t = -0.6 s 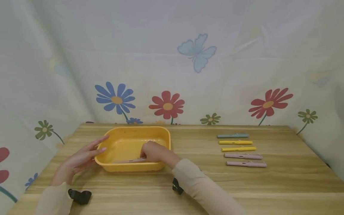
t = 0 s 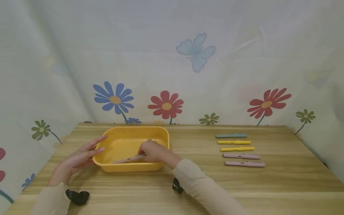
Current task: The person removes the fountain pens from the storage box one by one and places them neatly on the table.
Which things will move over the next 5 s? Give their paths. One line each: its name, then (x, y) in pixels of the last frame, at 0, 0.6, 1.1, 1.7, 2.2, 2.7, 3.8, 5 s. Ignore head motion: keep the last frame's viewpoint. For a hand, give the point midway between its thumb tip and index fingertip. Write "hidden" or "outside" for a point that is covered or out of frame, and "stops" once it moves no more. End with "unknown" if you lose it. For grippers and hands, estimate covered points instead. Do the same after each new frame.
pale pink fountain pen: (131, 159) (133, 158) (135, 152) (160, 140) (196, 137) (217, 143) (240, 161) (246, 170)
right hand: (137, 157) (138, 153) (143, 148) (169, 138) (203, 138) (224, 145) (247, 160) (251, 170)

